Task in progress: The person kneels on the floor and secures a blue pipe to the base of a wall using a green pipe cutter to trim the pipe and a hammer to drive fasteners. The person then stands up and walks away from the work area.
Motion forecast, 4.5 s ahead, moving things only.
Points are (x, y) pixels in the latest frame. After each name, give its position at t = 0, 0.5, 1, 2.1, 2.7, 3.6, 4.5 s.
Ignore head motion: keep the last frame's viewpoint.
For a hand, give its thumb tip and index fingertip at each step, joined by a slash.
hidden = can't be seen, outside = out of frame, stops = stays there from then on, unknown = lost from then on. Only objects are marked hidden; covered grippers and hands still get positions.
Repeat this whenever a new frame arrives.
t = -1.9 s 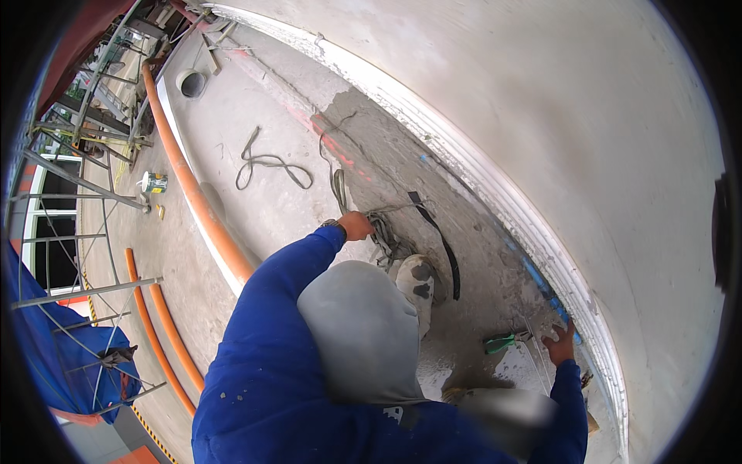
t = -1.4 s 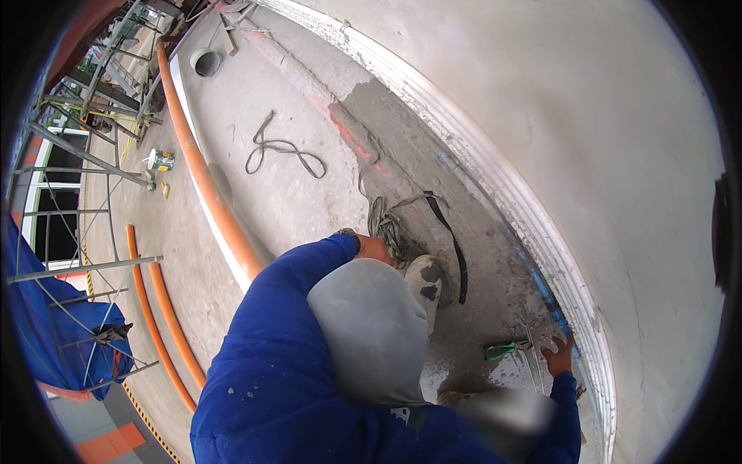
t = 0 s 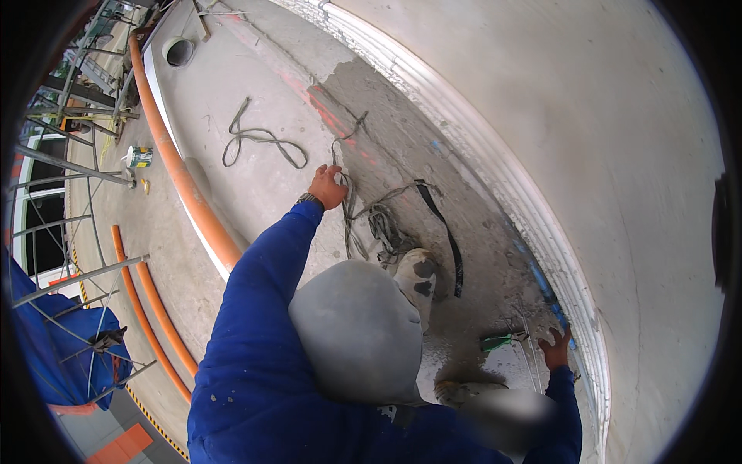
blue pipe with black joint: (551, 298) (551, 299) (550, 299) (539, 288) stops
left hand: (344, 189)/(338, 168) (346, 170)/(346, 155) (318, 183)/(308, 168) (517, 388)/(510, 383) (448, 265)/(447, 253) (455, 275)/(455, 258) (453, 314)/(453, 301)
right hand: (540, 343)/(570, 323) (540, 345)/(566, 326) (540, 344)/(562, 325) (527, 333)/(540, 320) (529, 327)/(541, 317) stops

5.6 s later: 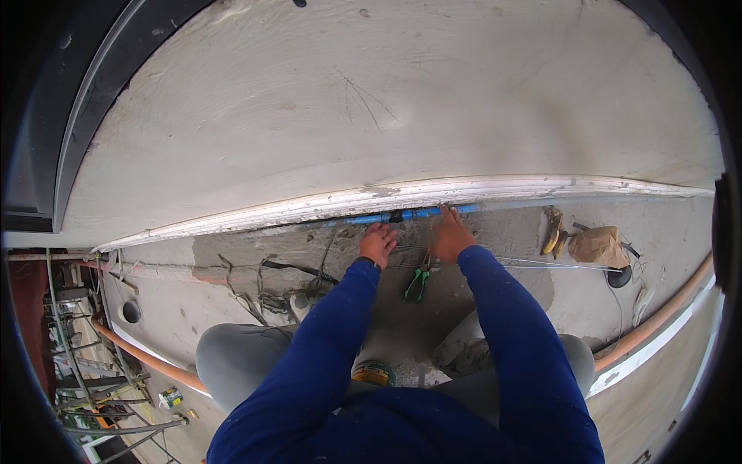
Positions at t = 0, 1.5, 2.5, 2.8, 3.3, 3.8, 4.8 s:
left hand: (383, 229)/(383, 224) (381, 226)/(379, 224) (385, 235)/(387, 235) (393, 236)/(396, 236) (401, 227)/(404, 230) (422, 228)/(419, 209) (428, 230)/(422, 219)

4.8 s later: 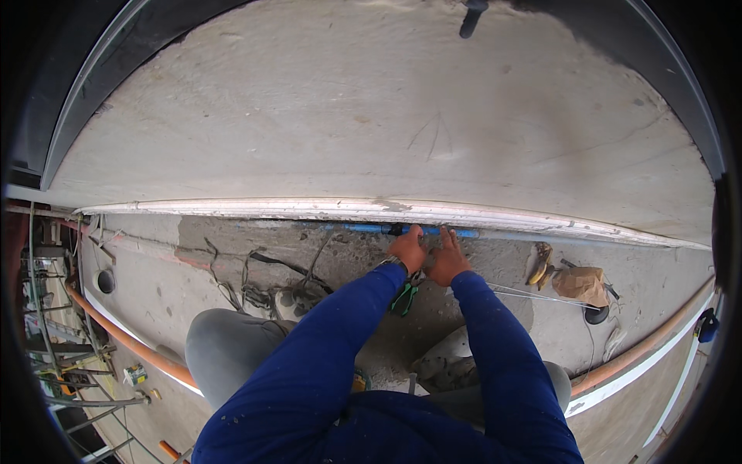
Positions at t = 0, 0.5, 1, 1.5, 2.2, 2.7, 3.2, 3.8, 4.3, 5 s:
left hand: (422, 246)/(418, 234) (421, 241)/(416, 232) (387, 250)/(388, 250) (377, 241)/(375, 248) (368, 238)/(363, 236) (333, 254)/(339, 238) (380, 261)/(382, 233) (377, 259)/(381, 236) (378, 253)/(381, 232) (376, 252)/(379, 230)

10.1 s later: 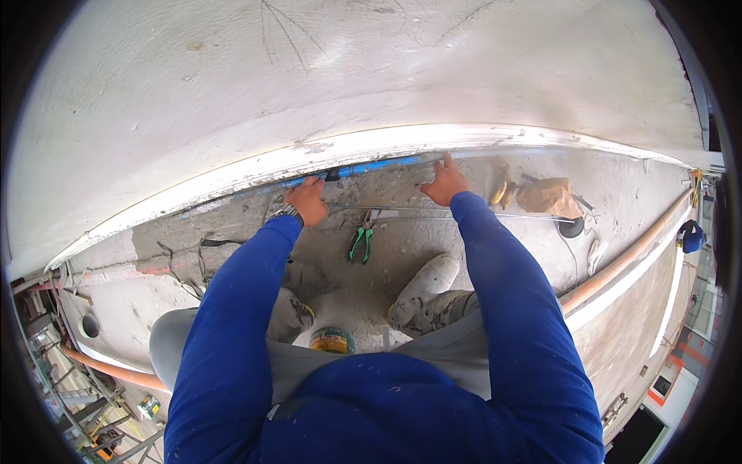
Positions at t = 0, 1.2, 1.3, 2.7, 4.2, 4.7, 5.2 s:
left hand: (323, 206)/(319, 180) (211, 263)/(216, 213) (211, 268)/(215, 218) (138, 211)/(107, 163) stops
right hand: (422, 186)/(438, 162) (418, 193)/(415, 188) stops

